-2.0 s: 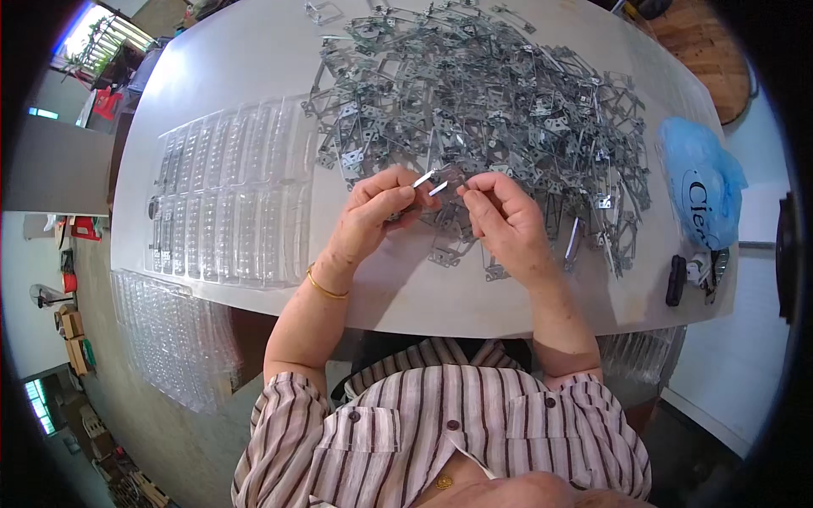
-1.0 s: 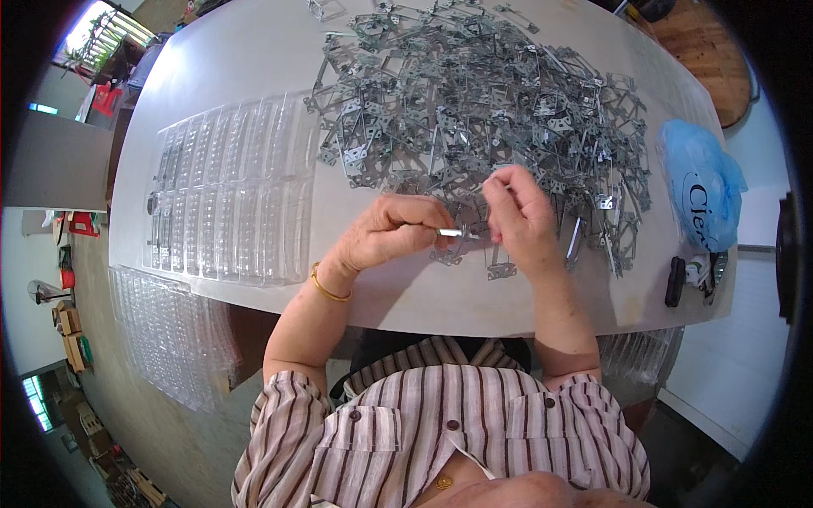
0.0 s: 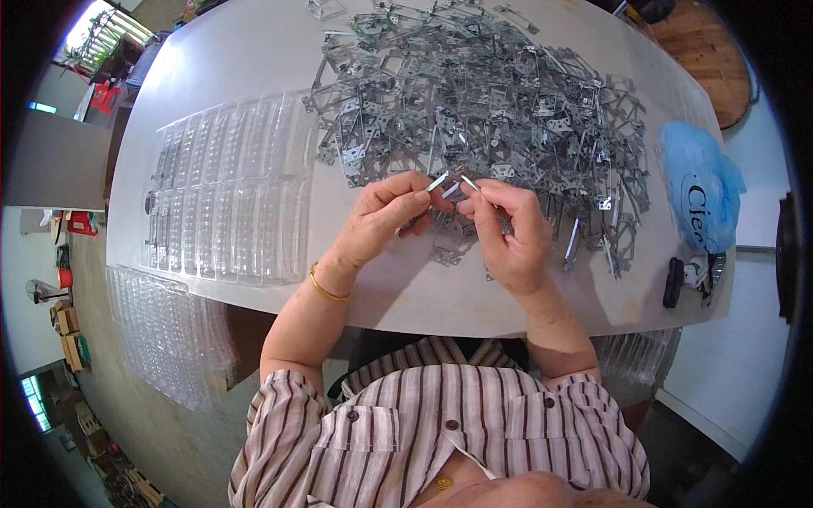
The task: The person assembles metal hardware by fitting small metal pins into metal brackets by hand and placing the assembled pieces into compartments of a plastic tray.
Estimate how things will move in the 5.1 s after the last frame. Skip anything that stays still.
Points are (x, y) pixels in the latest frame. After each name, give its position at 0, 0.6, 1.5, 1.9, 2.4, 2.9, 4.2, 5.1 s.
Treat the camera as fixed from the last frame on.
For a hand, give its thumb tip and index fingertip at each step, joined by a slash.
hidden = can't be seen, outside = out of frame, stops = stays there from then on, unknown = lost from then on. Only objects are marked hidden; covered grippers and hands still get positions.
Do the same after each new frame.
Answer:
metal hinge bracket: (437, 192) (440, 206) (443, 202) (450, 206) (389, 208) (174, 252) (177, 224) (171, 234)
thin metal pin tool: (473, 185) (475, 191) (470, 203) (470, 214) (431, 266) (404, 301) (408, 293) (394, 301)
left hand: (422, 190)/(440, 206) (440, 212)/(443, 213) (425, 186)/(447, 188) (419, 196)/(427, 203) (350, 226)/(349, 224) (161, 264)/(164, 267) (176, 229)/(174, 235) (559, 413)/(595, 378)
right hand: (479, 200)/(488, 194) (478, 196)/(474, 205) (483, 213)/(474, 208) (483, 221)/(476, 217) (474, 232)/(465, 229) (409, 302)/(409, 300) (409, 294)/(411, 294) (401, 302)/(402, 300)

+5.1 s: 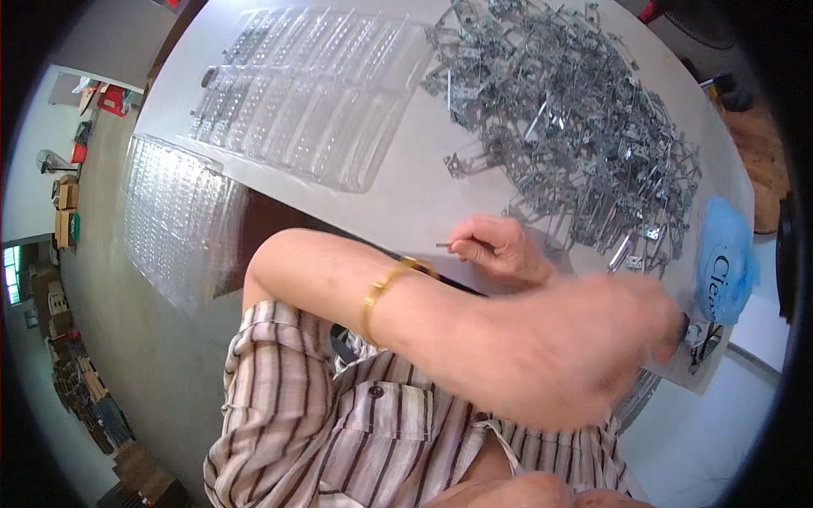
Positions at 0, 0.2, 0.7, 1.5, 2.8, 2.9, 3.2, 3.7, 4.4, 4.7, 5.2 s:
thin metal pin tool: (450, 245) (446, 245) (442, 255) hidden (589, 154) (590, 152) (585, 158) (581, 169) (581, 174) stops
metal hinge bracket: (470, 163) (470, 163) (470, 163) (515, 187) (551, 173) (561, 163) (561, 159) (542, 158) (548, 156) (546, 173) (549, 194)
left hand: (618, 377)/(651, 351) (640, 445)/(657, 412) (518, 166)/(526, 157) (520, 212)/(492, 188) (561, 188)/(552, 166) (567, 182)/(555, 167) (558, 140)/(553, 166) (548, 138)/(548, 156) (551, 156)/(546, 153) (550, 180)/(545, 163) (548, 207)/(549, 188)
right hand: (458, 248)/(457, 247) (458, 247)/(457, 243) (449, 270)/(449, 267) (433, 292)/(432, 285) (590, 171)/(589, 167) (591, 169)/(590, 165) (592, 165)/(593, 159) (583, 176)/(585, 172) (582, 179)/(585, 180) (580, 178)/(582, 171) (593, 177)/(584, 182)

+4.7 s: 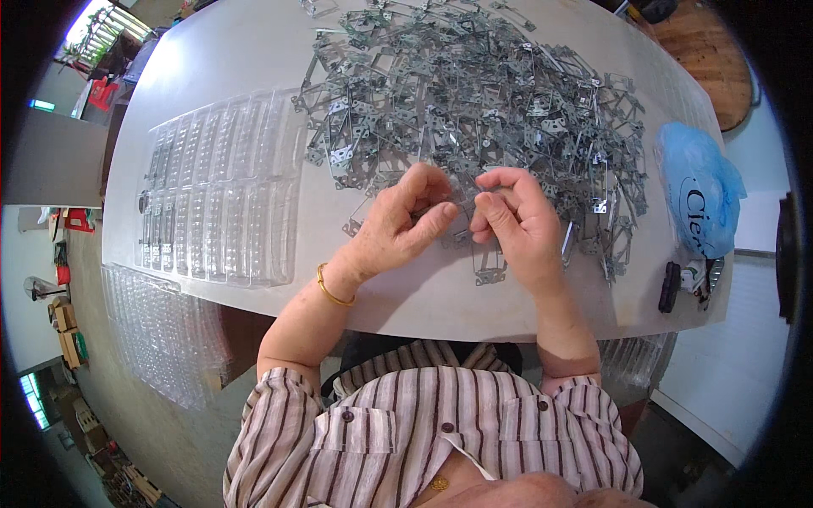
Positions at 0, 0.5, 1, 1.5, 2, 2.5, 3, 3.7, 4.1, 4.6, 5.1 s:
thin metal pin tool: (481, 192) (484, 195) (474, 189) (478, 189) (475, 197) (490, 212) (485, 190) (477, 203) (465, 193) (470, 192) (472, 203)
metal hinge bracket: (447, 203) (457, 224) (422, 195) (427, 195) (442, 201) (459, 232) (433, 206) (432, 187) (423, 176) (431, 189) (451, 203)
left hand: (452, 210)/(446, 190) (459, 239)/(457, 216) (412, 170)/(430, 179) (424, 177)/(433, 180) (444, 204)/(443, 198) (454, 239)/(457, 229) (426, 175)/(440, 195) (433, 187)/(437, 192) (420, 191)/(437, 143) (437, 214)/(447, 160) (440, 190)/(447, 209)
right hand: (483, 196)/(487, 184) (499, 187)/(493, 194) (480, 196)/(474, 196) (484, 197)/(476, 200) (486, 193)/(477, 192) (491, 190)/(488, 203) (500, 200)/(505, 191) (475, 208)/(480, 213) (474, 203)/(463, 201) (479, 202)/(466, 201) (477, 209)/(483, 202)

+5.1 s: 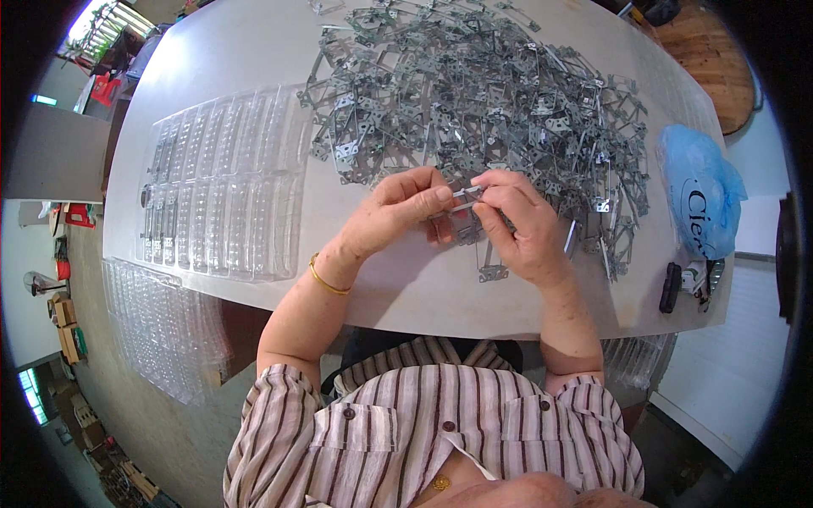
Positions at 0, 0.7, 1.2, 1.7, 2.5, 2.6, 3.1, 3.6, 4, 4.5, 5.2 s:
thin metal pin tool: (478, 199) (490, 191) (492, 196) (486, 191) (498, 187) (515, 177) (489, 186) (490, 190) (494, 211) (510, 191) (490, 187)
metal hinge bracket: (457, 199) (446, 193) (451, 192) (453, 197) (456, 234) (462, 241) (436, 191) (451, 200) (461, 223) (454, 201) (454, 200)
left hand: (446, 187)/(453, 205) (440, 180)/(455, 181) (448, 194)/(462, 173) (451, 209)/(462, 184) (455, 249)/(479, 228) (461, 247)/(483, 222) (432, 184)/(453, 169) (447, 212)/(459, 186) (449, 235)/(463, 207) (451, 210)/(474, 191) (456, 213)/(461, 177)
right hand: (482, 206)/(489, 199) (492, 198)/(495, 204) (493, 201)/(502, 210) (488, 196)/(491, 194) (502, 189)/(503, 197) (518, 181)/(518, 189) (492, 196)/(491, 194) (492, 198)/(488, 194) (500, 200)/(484, 204) (524, 189)/(526, 187) (489, 200)/(491, 207)

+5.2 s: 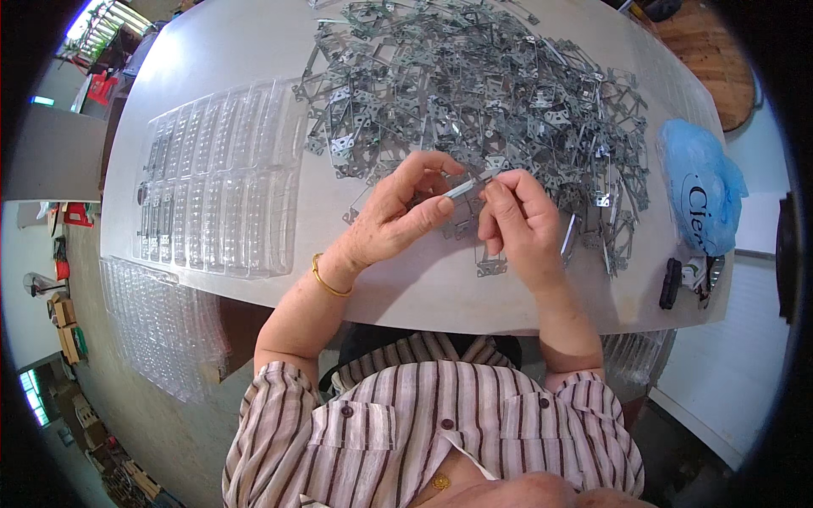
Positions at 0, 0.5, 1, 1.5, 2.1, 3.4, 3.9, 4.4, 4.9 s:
thin metal pin tool: (488, 180) (492, 179) (524, 164) (461, 232) (402, 292) (404, 281) hidden hidden hidden
metal hinge bracket: (451, 193) (445, 184) (478, 185) (472, 198) (206, 200) (165, 160) stops
left hand: (454, 206)/(458, 170) (445, 194)/(441, 165) (468, 212)/(457, 166) (438, 206)/(431, 203) (197, 214)/(201, 219) (168, 147)/(168, 161) (77, 439)/(157, 438) outside outside
right hand: (487, 193)/(489, 200) (497, 192)/(496, 188) (524, 180)/(513, 168) (532, 192)/(523, 178) (408, 293)/(408, 287) (406, 283)/(409, 278) (397, 280)/(400, 275) stops

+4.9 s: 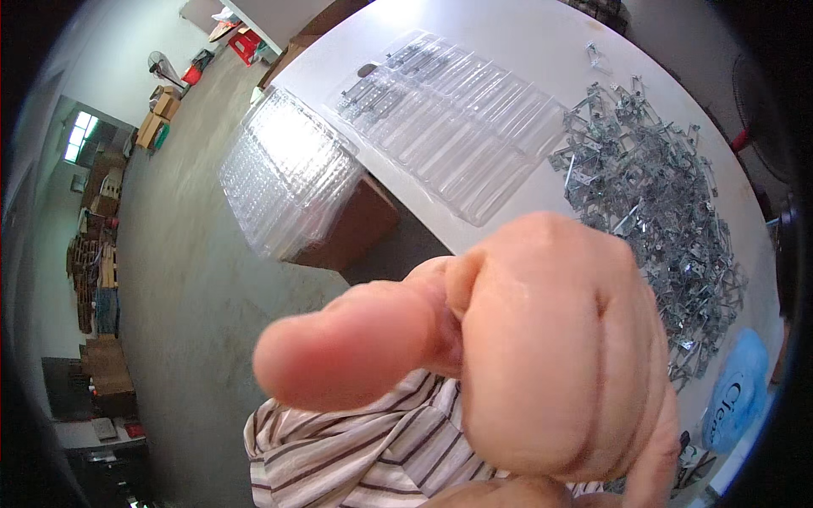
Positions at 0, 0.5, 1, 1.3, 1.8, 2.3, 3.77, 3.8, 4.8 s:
thin metal pin tool: hidden hidden hidden hidden (542, 290) (538, 293) (651, 273) (653, 274) (658, 270)
metal hinge bracket: (576, 230) (576, 230) (576, 230) (576, 230) (576, 230) (576, 230) (618, 235) (621, 236) (638, 270)
left hand: (274, 331)/(463, 404) (357, 374)/(517, 375) (509, 359)/(585, 316) (587, 280)/(605, 244) (599, 144)/(590, 175) (581, 208)/(575, 201) (592, 194)/(591, 203) (597, 198)/(596, 207) (652, 256)/(635, 275)
right hand: (549, 294)/(552, 291) (551, 294)/(555, 291) (551, 293)/(554, 291) (551, 294)/(554, 292) (545, 297)/(547, 294) (542, 303)/(548, 297) (645, 284)/(649, 275) (646, 284)/(651, 274) (660, 276)/(666, 272)

